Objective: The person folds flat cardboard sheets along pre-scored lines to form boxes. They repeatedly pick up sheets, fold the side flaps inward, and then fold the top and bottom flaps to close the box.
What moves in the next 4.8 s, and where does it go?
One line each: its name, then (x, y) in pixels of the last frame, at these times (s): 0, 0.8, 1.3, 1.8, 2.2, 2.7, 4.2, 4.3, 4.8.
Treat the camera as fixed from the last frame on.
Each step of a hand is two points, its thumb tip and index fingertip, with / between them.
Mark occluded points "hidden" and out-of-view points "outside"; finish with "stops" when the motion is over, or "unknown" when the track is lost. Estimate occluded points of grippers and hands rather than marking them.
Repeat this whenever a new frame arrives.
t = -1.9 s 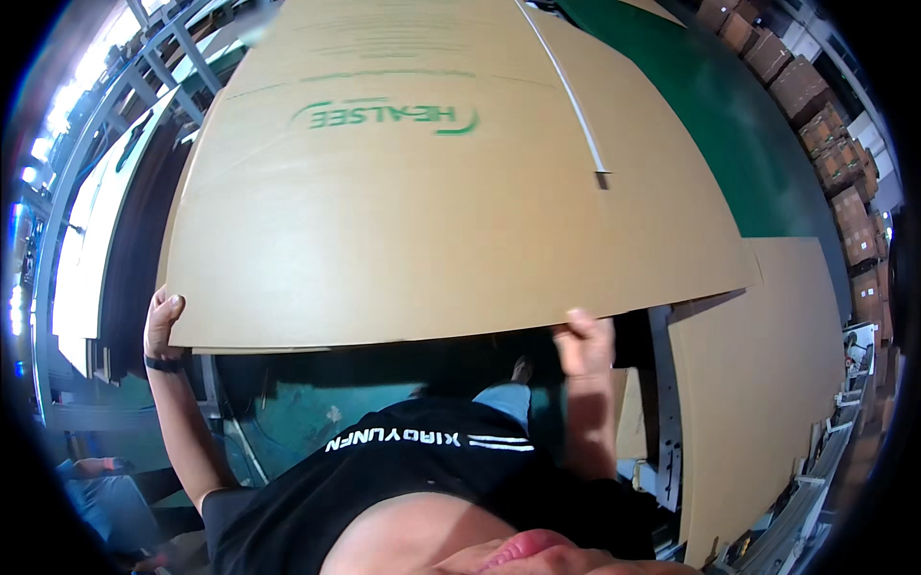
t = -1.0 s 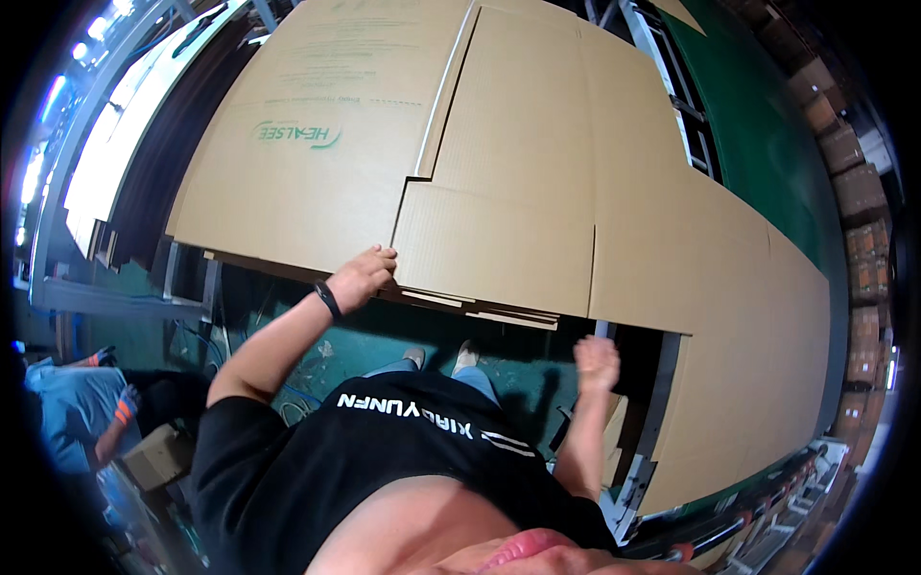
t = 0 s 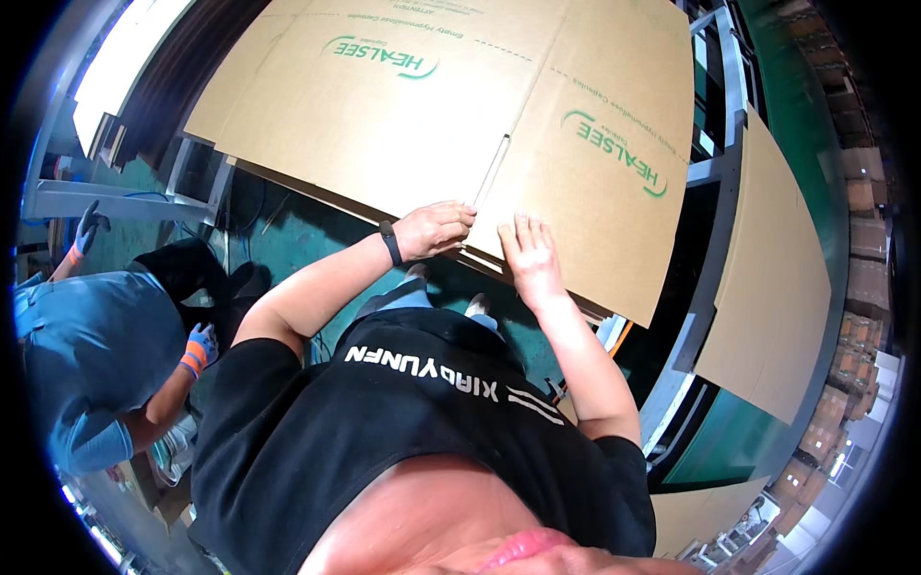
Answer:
printed cardboard box sheet: (460, 122) (459, 127) (472, 144) (484, 135) (484, 106) (490, 72) (581, 77) (574, 78) (539, 45)
printed cardboard box sheet: (705, 517) (705, 517) (705, 517) (705, 517) (705, 517) (705, 517) (705, 517) (705, 517) (681, 387)
left hand: (459, 244)/(468, 233) (467, 250)/(497, 217) (479, 251)/(502, 247) (486, 258)/(514, 245) (488, 238)/(516, 215) (478, 222)/(508, 191) (448, 186)/(480, 165) (442, 178)/(466, 159) (403, 152)/(411, 127)
right hand: (527, 253)/(510, 221) (667, 194)/(676, 195) (700, 193)/(689, 210) (704, 193)/(695, 206) (693, 176)/(683, 191) (667, 160)/(664, 167) (653, 208)/(668, 199) (669, 239)/(687, 228) (594, 492)/(585, 500)

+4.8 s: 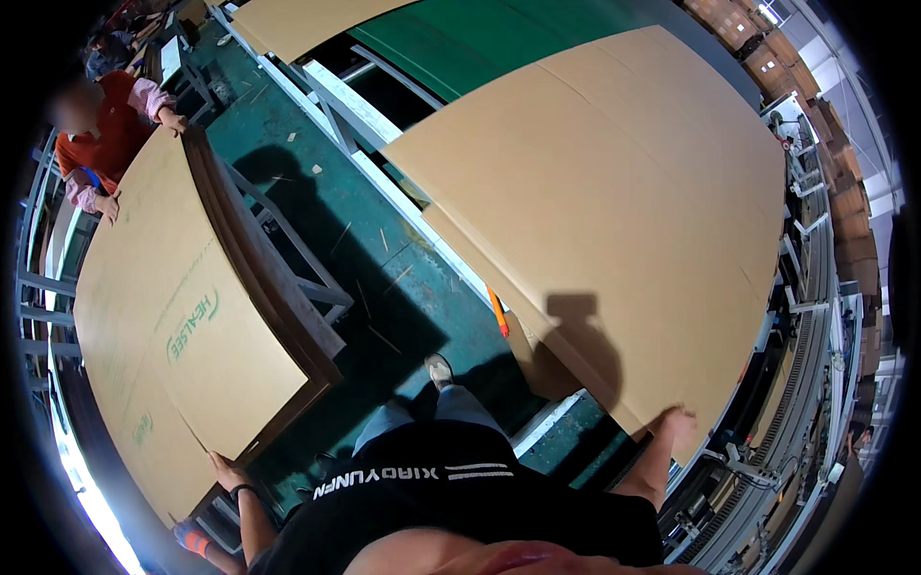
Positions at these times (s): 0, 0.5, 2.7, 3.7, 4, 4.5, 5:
printed cardboard box sheet: (173, 323) (179, 352) hidden hidden hidden hidden hidden
printed cardboard box sheet: (612, 223) (575, 176) (176, 387) (163, 404) (155, 441) (164, 422) (135, 406)
left hand: (225, 461)/(210, 448) (239, 458)/(224, 442) (194, 488)/(175, 473) (264, 443)/(251, 434) (256, 438)/(247, 432) (256, 443)/(244, 435) (265, 442)/(236, 424)
right hand: (680, 404)/(686, 416) (651, 358)/(647, 356) (265, 461)/(270, 458) (347, 227)/(354, 164) (228, 422)/(226, 420) (264, 427)/(247, 423) (259, 441)/(238, 437)

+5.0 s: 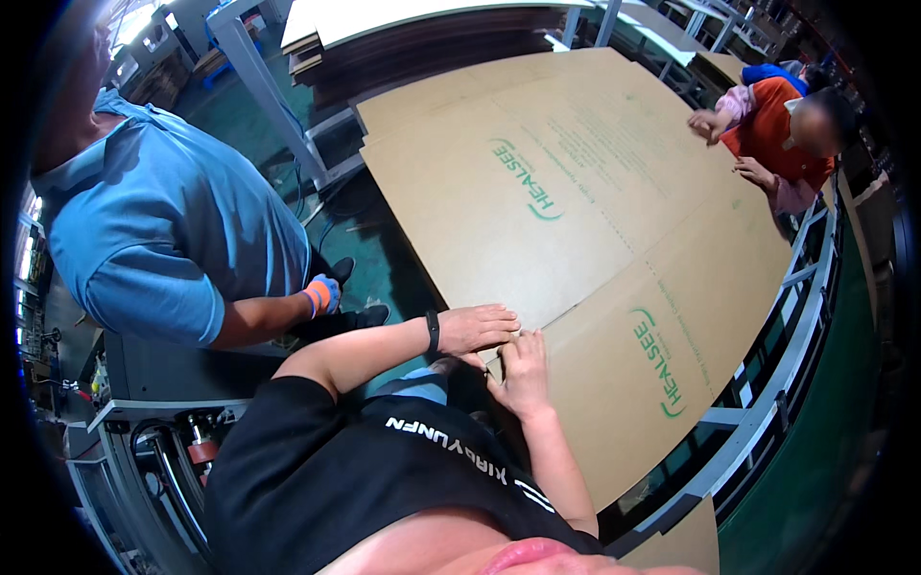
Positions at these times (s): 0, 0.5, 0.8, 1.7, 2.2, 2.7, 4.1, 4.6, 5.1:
printed cardboard box sheet: (590, 237) (606, 280) (625, 293) (569, 254) (556, 236) (537, 228) (542, 278) (546, 266) (564, 240)
left hand: (485, 371)/(511, 336) (484, 371)/(510, 330) (481, 366)/(508, 325) (485, 368)/(504, 360) (490, 370)/(497, 366) (502, 382)/(503, 379) (472, 368)/(474, 367) (473, 366)/(493, 358) (474, 371)/(503, 357)
right hand: (492, 372)/(503, 351) (491, 365)/(499, 350) (489, 364)/(497, 354) (511, 436)/(512, 431) (554, 366)/(584, 361) (557, 377)/(585, 369) (544, 469)/(590, 474) (508, 393)/(514, 368) (635, 419)/(655, 416)

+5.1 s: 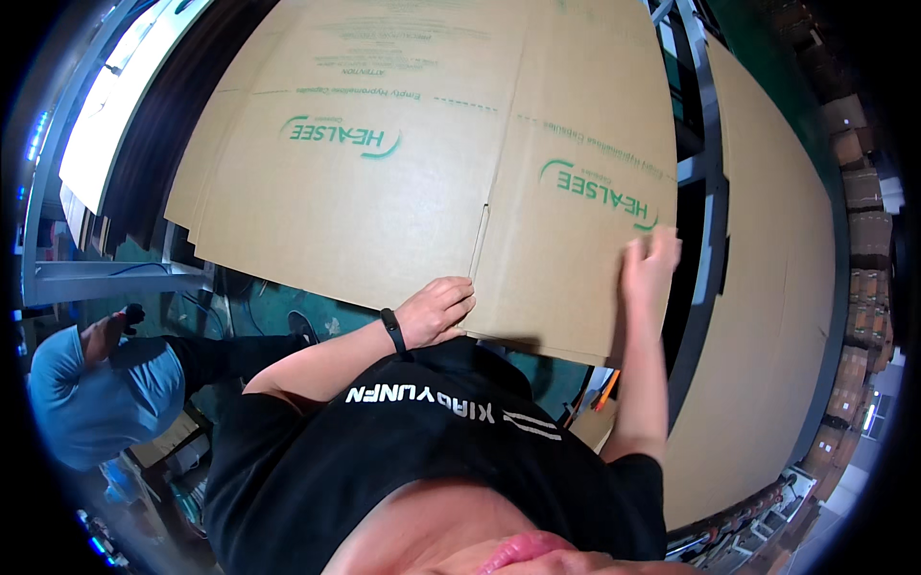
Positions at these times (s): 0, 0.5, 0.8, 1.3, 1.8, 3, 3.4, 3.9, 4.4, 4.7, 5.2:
printed cardboard box sheet: (439, 158) (455, 168) (460, 160) (561, 158) (557, 144) (654, 258) (654, 258) (654, 258) hidden hidden hidden
printed cardboard box sheet: (763, 295) (763, 295) (763, 295) (763, 295) (763, 295) hidden (781, 334) (790, 346) (550, 219) (494, 256) (531, 216)
left hand: (465, 332)/(478, 299) (459, 331)/(476, 309) (452, 336)/(479, 314) (446, 331)/(463, 296) (407, 313)/(416, 295) (709, 408)/(704, 384) (720, 376)/(722, 362) (734, 349)/(739, 325) (247, 186)/(239, 159) (423, 378)/(447, 359) (413, 319)/(420, 311)
right hand: (635, 249)/(650, 232) (688, 222)/(675, 231) (686, 225)/(680, 241) (665, 226)/(664, 229) (724, 291)/(733, 277) unknown

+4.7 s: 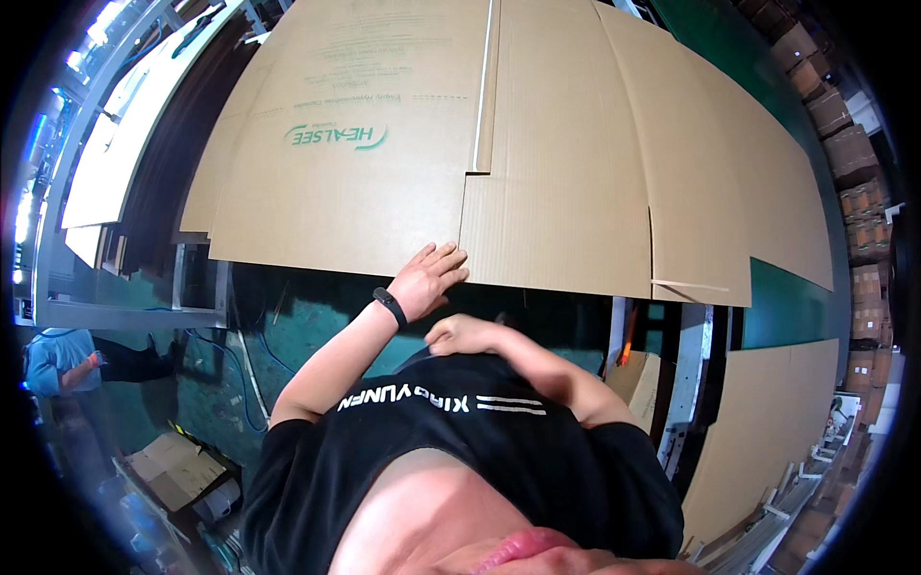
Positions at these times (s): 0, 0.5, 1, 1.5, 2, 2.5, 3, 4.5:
printed cardboard box sheet: (482, 158) (506, 138) (512, 125) (413, 126) (422, 127) (462, 144) (457, 120) (362, 124)
left hand: (446, 301)/(465, 271) (426, 245)/(431, 233) (421, 252)/(434, 224) (439, 243)/(443, 219) (440, 241)/(424, 209) (433, 248)/(417, 206) (434, 243)/(413, 202) (454, 262)/(451, 245)
right hand: (432, 345)/(427, 337) (672, 295)/(680, 301) (755, 241)/(763, 241) (498, 222)/(491, 210) (446, 242)/(430, 214) (437, 238)/(426, 211) (435, 233)/(421, 212) (460, 273)/(456, 253)

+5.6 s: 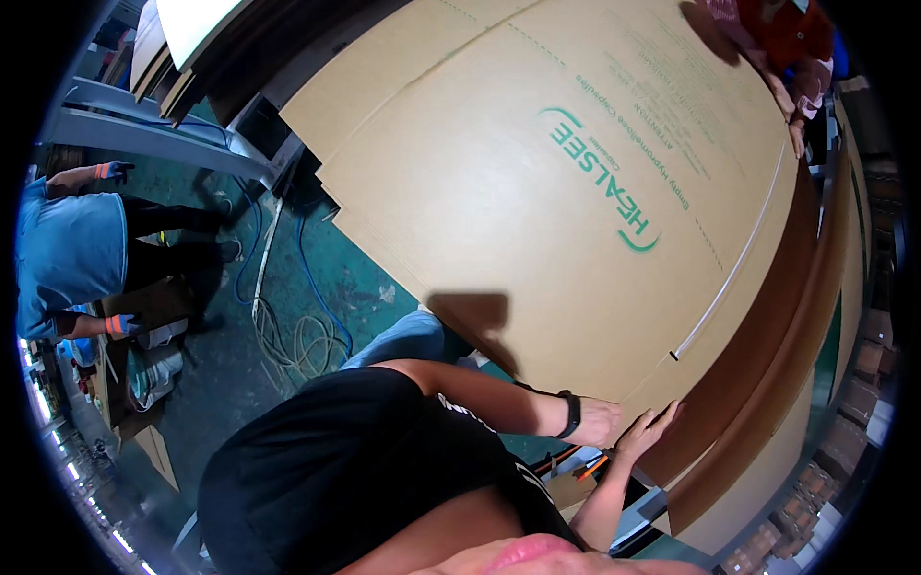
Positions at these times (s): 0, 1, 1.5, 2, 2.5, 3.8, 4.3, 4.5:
printed cardboard box sheet: (597, 230) (665, 334) (652, 321) (642, 253) (622, 276) (674, 240) (713, 313) (715, 345)
left hand: (598, 439)/(597, 433) (579, 422)/(595, 417) (583, 430)/(616, 408) (584, 427)/(609, 409) (576, 423)/(609, 415) (569, 413)/(604, 392) (552, 386)/(592, 371) (531, 362)/(578, 346)
right hand: (656, 409)/(679, 400) (630, 462)/(652, 453) (618, 437)/(628, 410) (743, 399)/(732, 396) (744, 406)/(728, 408) (709, 392)/(729, 393) (647, 410)/(673, 396) (656, 465)/(674, 459)

